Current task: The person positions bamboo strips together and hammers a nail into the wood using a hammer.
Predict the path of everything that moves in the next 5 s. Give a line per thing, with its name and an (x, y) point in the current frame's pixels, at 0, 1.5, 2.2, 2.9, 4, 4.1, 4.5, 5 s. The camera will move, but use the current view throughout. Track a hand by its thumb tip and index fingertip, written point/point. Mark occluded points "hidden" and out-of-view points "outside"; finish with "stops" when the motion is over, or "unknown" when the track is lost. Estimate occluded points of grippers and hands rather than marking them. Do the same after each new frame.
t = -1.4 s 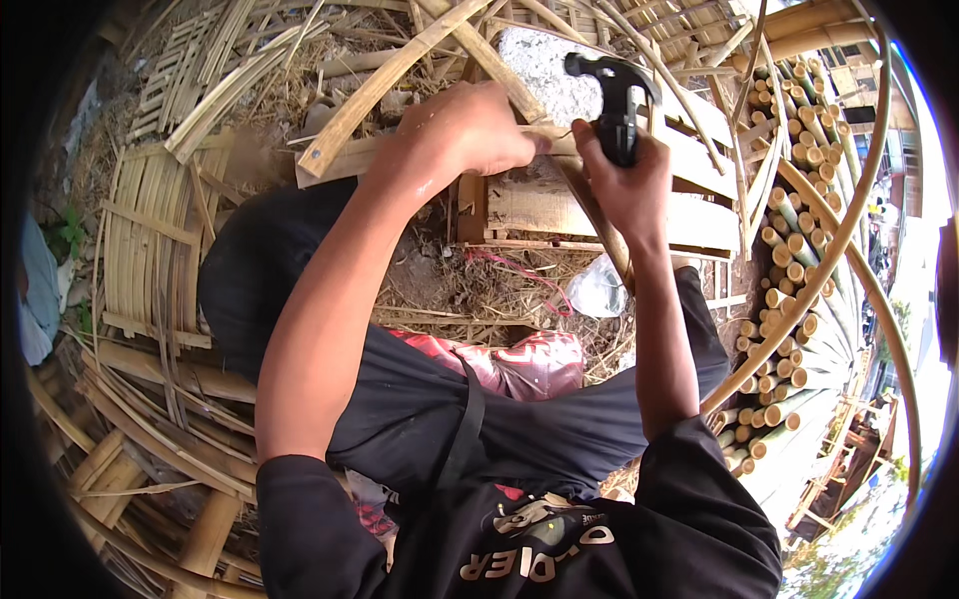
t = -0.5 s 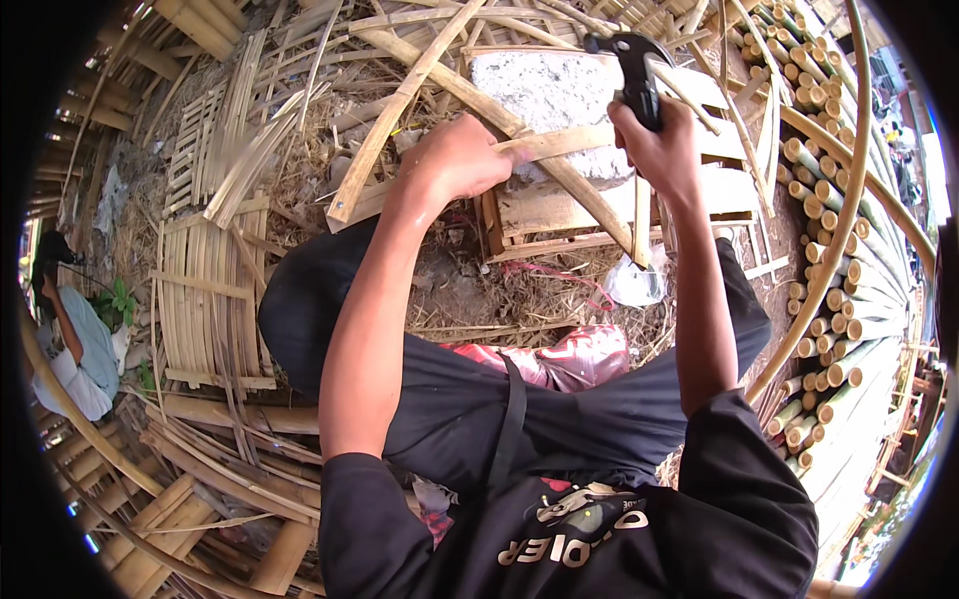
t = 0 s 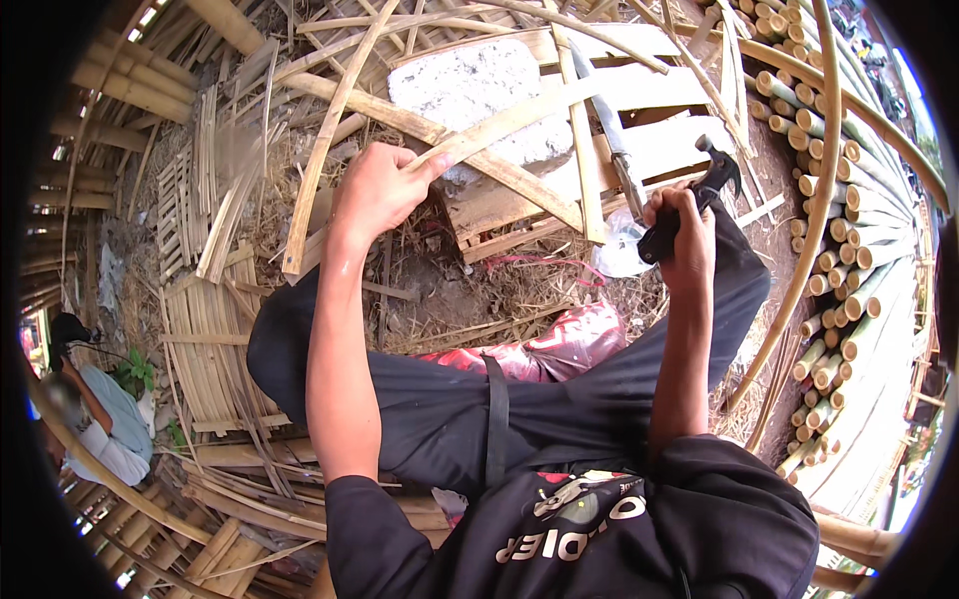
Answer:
black claw hammer: (701, 192) (634, 66) hidden (628, 233) (611, 273) (611, 274) (606, 280) (677, 215)
star-shaped bamboo strip frame: (487, 132) (254, 22) (157, 35) (492, 104) (497, 154) (498, 152) (485, 159) (484, 145)
left hand: (447, 161)/(405, 199) (238, 121)/(261, 143) (163, 198)/(194, 214) (464, 179)/(436, 222) (458, 201)/(398, 205) (464, 197)/(399, 190) (448, 187)/(362, 173) (435, 179)/(361, 164)
right hand: (670, 187)/(670, 192) (595, 41)/outside unknown

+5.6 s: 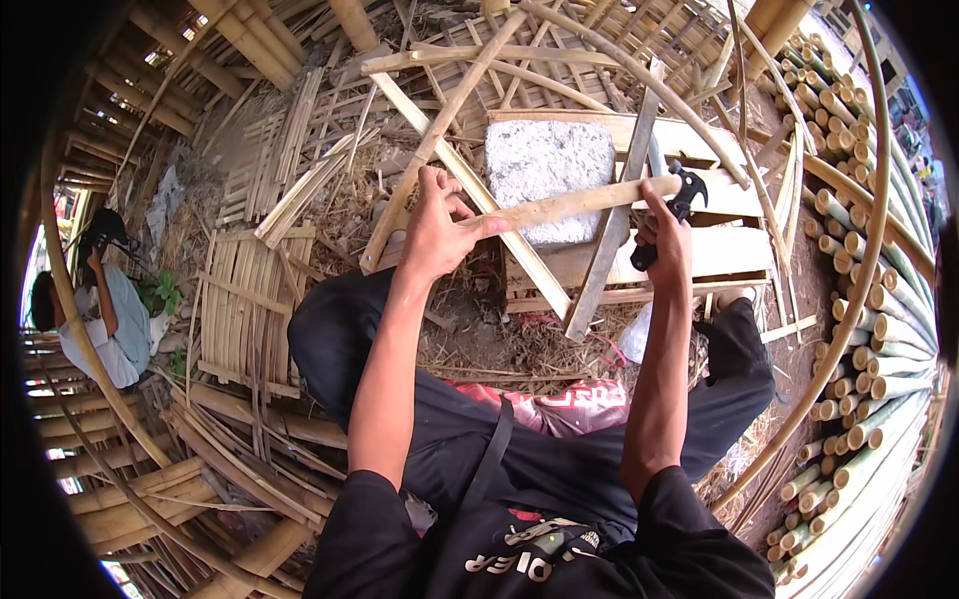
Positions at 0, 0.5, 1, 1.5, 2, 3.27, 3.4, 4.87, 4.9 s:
black claw hammer: (676, 207) (683, 218) (670, 276) (662, 277) (659, 265) (662, 225) (659, 224) (660, 216) (660, 215)
star-shaped bamboo strip frame: (539, 211) (542, 228) (540, 253) (533, 257) (517, 251) (542, 205) (532, 205) (555, 205) (554, 204)
left hand: (504, 220)/(450, 184) (506, 234)/(455, 195) (503, 253)/(461, 247) (504, 264)/(465, 260) (481, 267)/(447, 264) (469, 230)/(432, 233) (468, 227)/(434, 226) (514, 224)/(537, 197) (513, 223)/(537, 196)
right hand: (646, 186)/(651, 203) (651, 200)/(659, 221) (645, 253)/(646, 267) (629, 267)/(637, 268) (627, 253)/(629, 260) (621, 224)/(629, 222) (624, 221)/(630, 220) (632, 214)/(634, 223) (631, 212)/(633, 222)

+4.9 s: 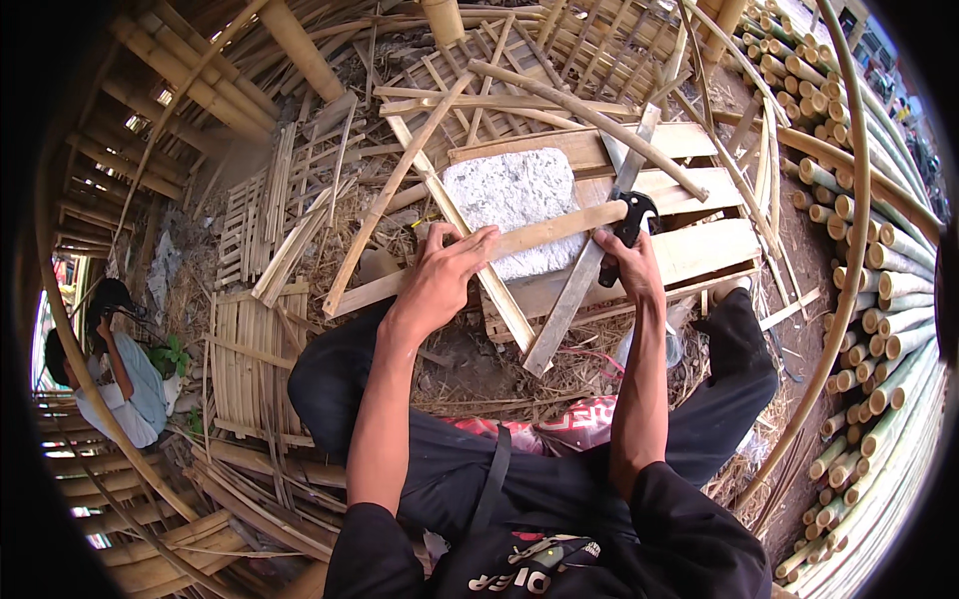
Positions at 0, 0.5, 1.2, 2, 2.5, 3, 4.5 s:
black claw hammer: (628, 229) (628, 219) (726, 228) (761, 264) (641, 175) (663, 204) (623, 351)
star-shaped bamboo strip frame: (518, 238) (502, 232) (504, 243) (493, 237) (480, 232) (501, 267) (517, 299)
left hand: (479, 265)/(498, 234) (449, 264)/(466, 232) (440, 265)/(459, 237) (476, 248)/(485, 264) (495, 262)/(489, 270) (478, 285)/(486, 296) (470, 303)/(484, 319)
right hand: (598, 232)/(603, 241) (605, 225)/(612, 228) (699, 211)/(701, 227) (728, 222)/(726, 258) (642, 203)/(648, 191) (658, 223)/(671, 219) (596, 332)/(585, 342)

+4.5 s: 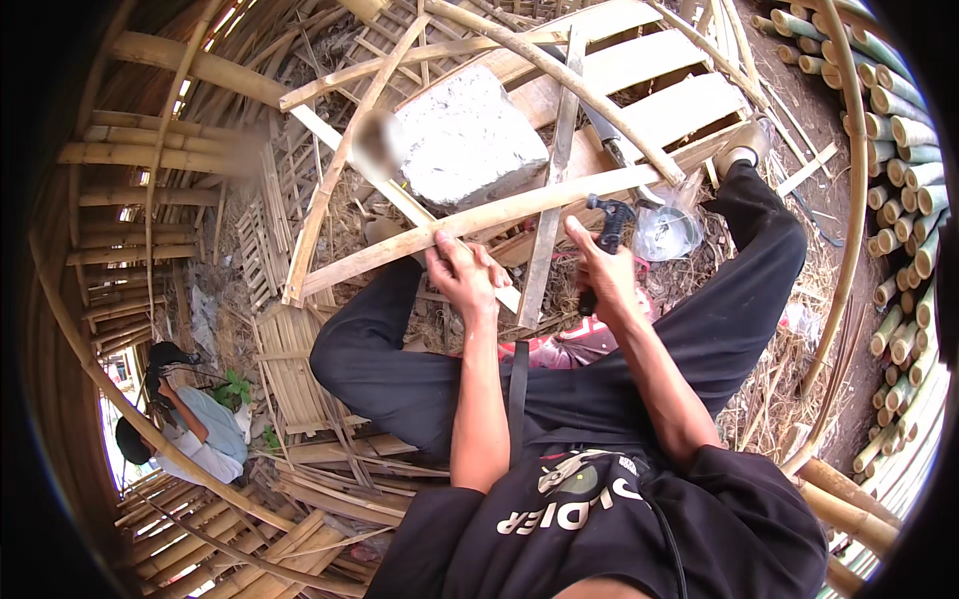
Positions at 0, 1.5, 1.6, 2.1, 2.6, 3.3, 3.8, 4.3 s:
black claw hammer: (610, 237) (601, 130) (614, 123) (628, 132) (596, 132) (610, 126) (600, 122) (596, 137)
star-shaped bamboo strip frame: (482, 217) (472, 181) stops
left hand: (438, 236)/(458, 246) (452, 191)/(468, 198) (453, 191)/(470, 198) (453, 190)/(472, 202) (455, 189)/(474, 202) (457, 187)/(483, 199) (454, 190)/(479, 196) (453, 192)/(475, 196)
right hand: (571, 225)/(570, 239) (563, 114)/(581, 138) (579, 103)/(586, 119) (592, 109)/(597, 122) (554, 124)/(569, 132) (578, 110)/(582, 127) (568, 110)/(571, 123) (560, 120)/(570, 136)

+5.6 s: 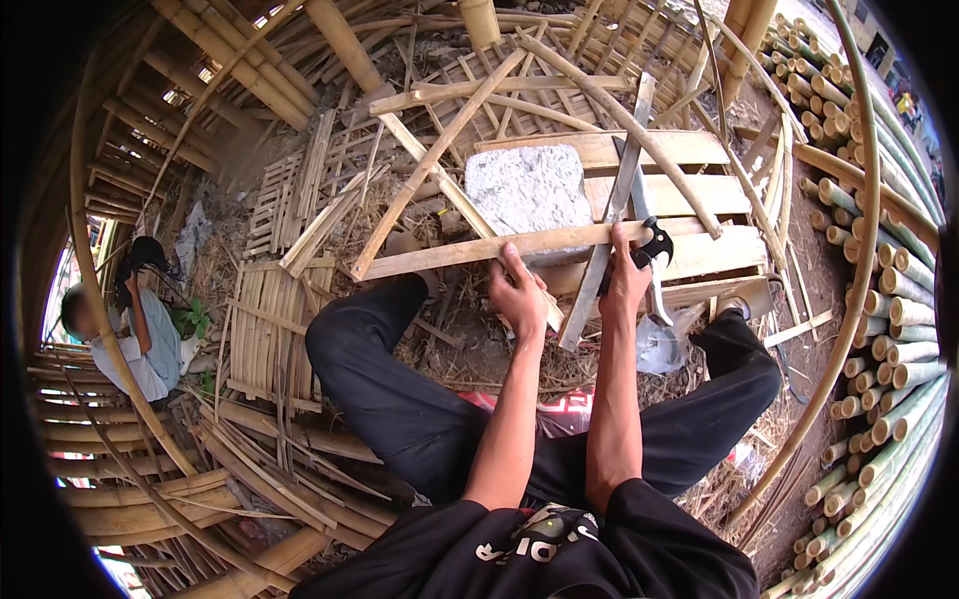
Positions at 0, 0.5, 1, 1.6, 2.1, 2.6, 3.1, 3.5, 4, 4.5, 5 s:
black claw hammer: (641, 255) (649, 245) (643, 238) (640, 231) (643, 235) (653, 234) (657, 228) (692, 243) (563, 198) (545, 200) (532, 195)
star-shaped bamboo strip frame: (527, 241) (531, 241) (524, 243) (521, 240) (525, 237) (522, 232) (519, 232) (523, 232) (523, 229) (512, 229) (507, 223)
left hand: (508, 247)/(519, 252) (509, 242)/(523, 254) (505, 245)/(525, 268) (507, 245)/(529, 268) (514, 239)/(533, 269) (524, 232)/(553, 272) (497, 250)/(499, 216) (500, 250)/(510, 222) (500, 247)/(510, 219) (497, 253)/(512, 229) (498, 254)/(508, 247)
right hand: (618, 228)/(620, 234) (628, 222)/(628, 240) (620, 222)/(622, 245) (615, 212)/(619, 235) (610, 218)/(612, 230) (625, 212)/(624, 215) (628, 207)/(630, 210) (663, 237)/(664, 238) (544, 224)/(546, 216) (524, 219)/(531, 214) (524, 215)/(536, 207)

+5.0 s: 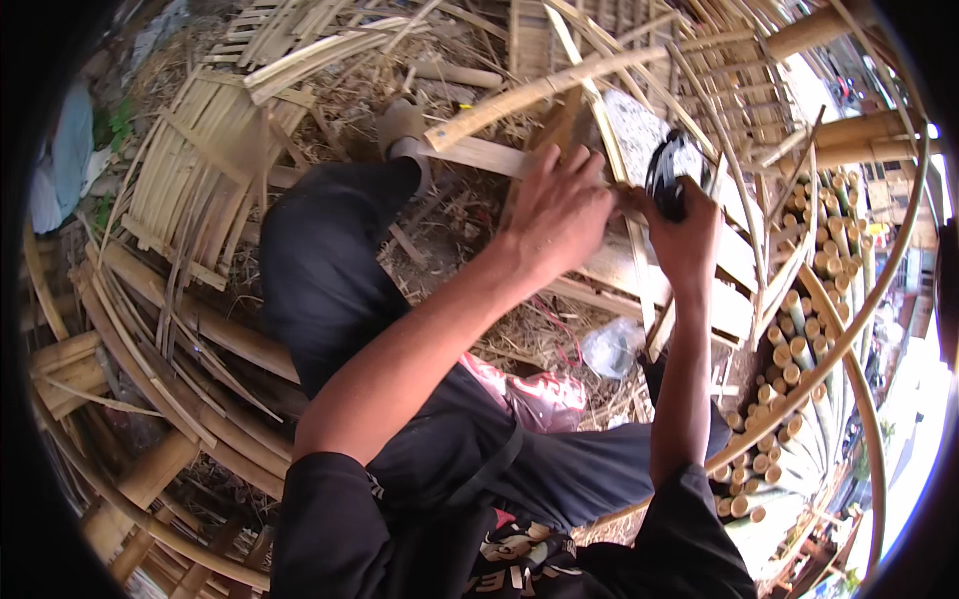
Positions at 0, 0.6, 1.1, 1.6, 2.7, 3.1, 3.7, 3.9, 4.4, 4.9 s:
black claw hammer: (667, 183) (672, 191) (674, 189) (668, 202) (669, 195) (666, 195) (664, 192) (663, 190) (712, 203) (701, 216)
star-shaped bamboo strip frame: (617, 187) (625, 192) (630, 193) (626, 201) (629, 195) (625, 179) (622, 168) (626, 170) (645, 214) (644, 215)
left hand: (587, 211)/(598, 210) (600, 213)/(607, 211) (598, 214)/(605, 206) (599, 221)/(606, 213) (611, 215)/(615, 205) (625, 199)/(619, 194) (640, 203)/(629, 198) (634, 201)/(627, 194) (641, 197)/(643, 195) (645, 197)/(640, 190)
right hand: (647, 195)/(659, 195) (645, 200)/(670, 195) (647, 194)/(668, 189) (644, 205)/(665, 202) (641, 209)/(661, 205) (639, 207)/(665, 186) (639, 209)/(664, 187) (638, 212)/(664, 190) (674, 212)/(698, 200) (671, 231)/(692, 212)

